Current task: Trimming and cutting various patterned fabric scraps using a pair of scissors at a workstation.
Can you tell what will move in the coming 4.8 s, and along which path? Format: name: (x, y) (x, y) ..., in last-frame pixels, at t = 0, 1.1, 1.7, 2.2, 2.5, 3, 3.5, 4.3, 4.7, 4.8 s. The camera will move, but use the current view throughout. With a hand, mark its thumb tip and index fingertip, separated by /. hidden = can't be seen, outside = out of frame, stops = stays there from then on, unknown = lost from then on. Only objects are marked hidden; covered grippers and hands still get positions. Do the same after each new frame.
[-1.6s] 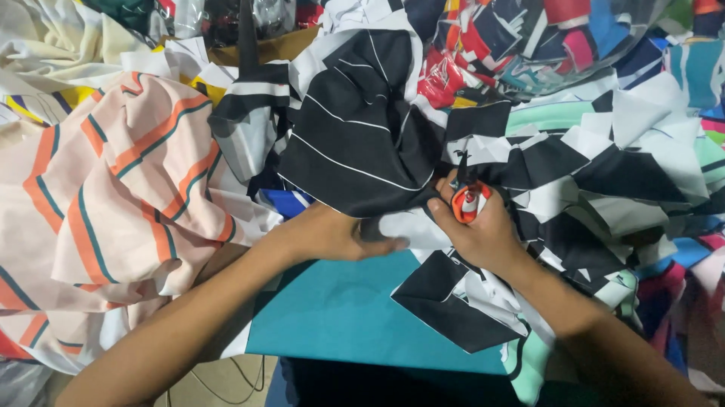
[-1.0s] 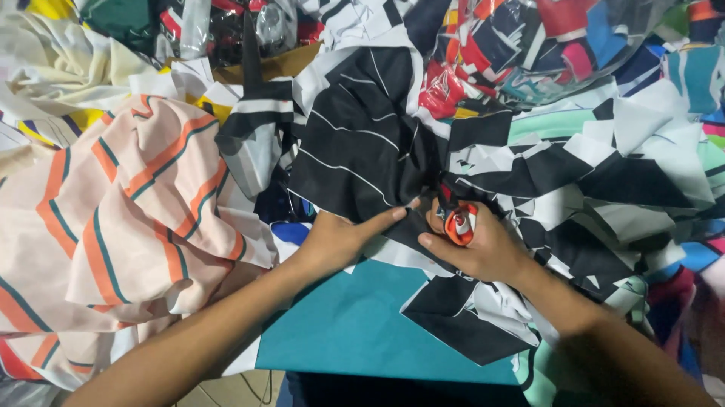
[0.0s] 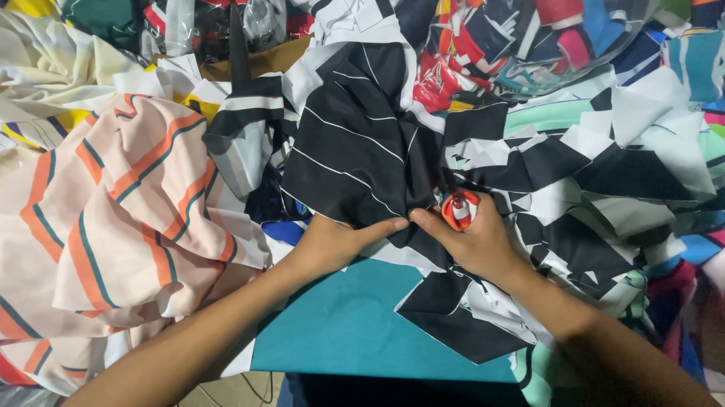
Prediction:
orange-handled scissors: (457, 205) (475, 207) (436, 227) (426, 226) (419, 225) (423, 222) stops
left hand: (408, 217)/(391, 189) (385, 190)/(361, 172) (369, 182)/(342, 159) (387, 197)/(364, 169) (389, 198)/(369, 175) (388, 206)/(380, 192) (393, 197)/(384, 197) (394, 199)/(384, 203) (391, 206)/(384, 205) (391, 205)/(384, 205)
right hand: (426, 221)/(440, 232) (452, 219)/(436, 194) (441, 213)/(439, 250) (424, 213)/(428, 254) (421, 225)/(429, 247) (418, 217)/(419, 238) (420, 220)/(401, 211) stops

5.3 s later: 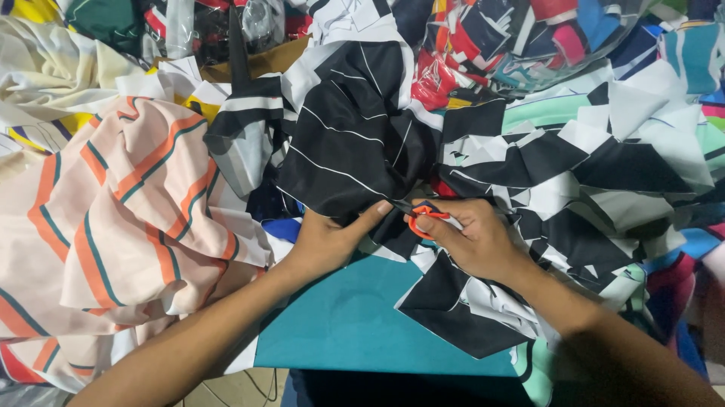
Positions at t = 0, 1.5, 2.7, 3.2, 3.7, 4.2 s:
left hand: (390, 197)/(382, 203) (385, 203)/(375, 200) (390, 200)/(375, 187) (392, 199)/(379, 182) (399, 205)/(387, 192) (405, 207)/(391, 201)

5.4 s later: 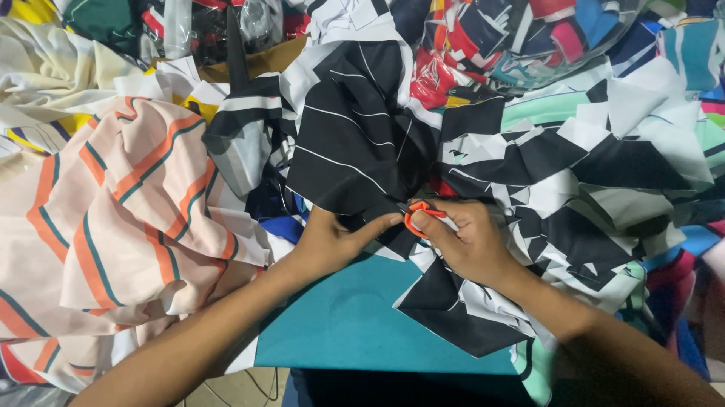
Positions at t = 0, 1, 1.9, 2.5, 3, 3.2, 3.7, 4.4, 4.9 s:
left hand: (407, 212)/(393, 197) (382, 200)/(377, 181) (388, 199)/(381, 192) (383, 192)/(371, 192) (387, 193)/(375, 198) (387, 196)/(374, 200) (388, 198)/(376, 196) (393, 204)/(382, 199) (393, 207)/(384, 198)
right hand: (413, 211)/(425, 243) (416, 204)/(428, 239) (414, 210)/(407, 224) (417, 215)/(403, 220) (415, 212)/(402, 219) (415, 214)/(404, 225) stops

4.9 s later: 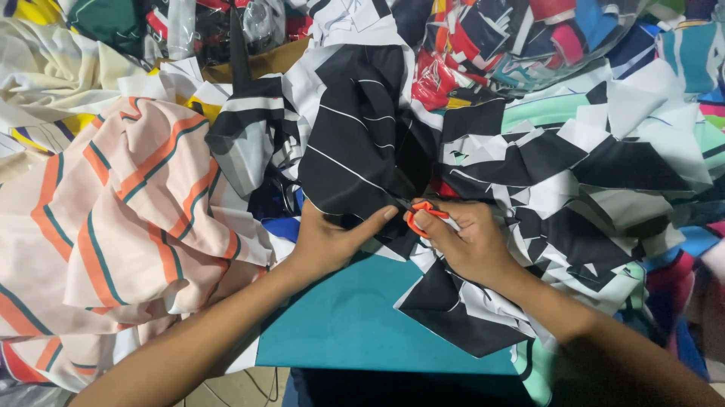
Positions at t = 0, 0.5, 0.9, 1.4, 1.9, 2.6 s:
right hand: (419, 214)/(407, 224) (417, 216)/(416, 241) (417, 216)/(424, 246) (419, 211)/(412, 235) (418, 216)/(416, 242) (417, 219)/(425, 243)

